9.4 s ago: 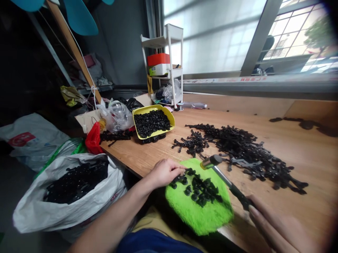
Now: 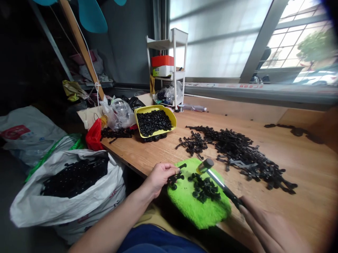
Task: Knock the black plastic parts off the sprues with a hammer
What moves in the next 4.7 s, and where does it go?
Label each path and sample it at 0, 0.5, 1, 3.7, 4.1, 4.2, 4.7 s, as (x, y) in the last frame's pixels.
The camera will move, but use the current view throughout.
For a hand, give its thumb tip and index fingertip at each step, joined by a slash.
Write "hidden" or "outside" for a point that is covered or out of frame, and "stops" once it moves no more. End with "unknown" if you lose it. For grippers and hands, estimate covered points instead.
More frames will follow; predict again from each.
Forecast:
hammer with black grip: (220, 183) (223, 181) (227, 178) hidden (220, 178) (217, 179) (225, 176)
black plastic sprue with parts: (176, 176) (180, 182) (181, 181) (185, 175) stops
left hand: (180, 170)/(180, 173) (185, 175)/(184, 179) (183, 177)/(182, 181) (187, 175)/(184, 170) stops

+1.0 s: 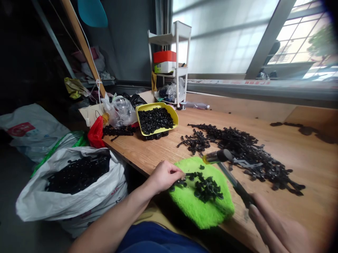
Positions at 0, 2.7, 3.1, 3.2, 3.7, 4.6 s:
hammer with black grip: (231, 178) hidden (223, 178) (220, 178) (229, 176) (219, 176)
black plastic sprue with parts: (182, 180) (186, 173) (188, 172) (187, 171) (188, 172) (180, 164)
left hand: (184, 175)/(184, 180) (189, 173)/(186, 169) (189, 171)/(185, 168) (189, 171)/(186, 167) (189, 172)/(186, 168) (180, 163)/(178, 162)

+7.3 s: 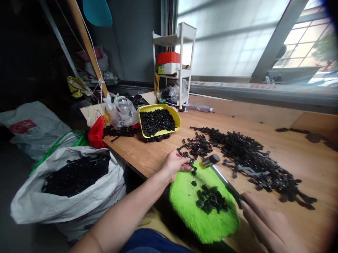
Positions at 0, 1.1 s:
hammer with black grip: (224, 181) (226, 175)
right hand: (248, 211)/(243, 196) (231, 196)/(233, 201)

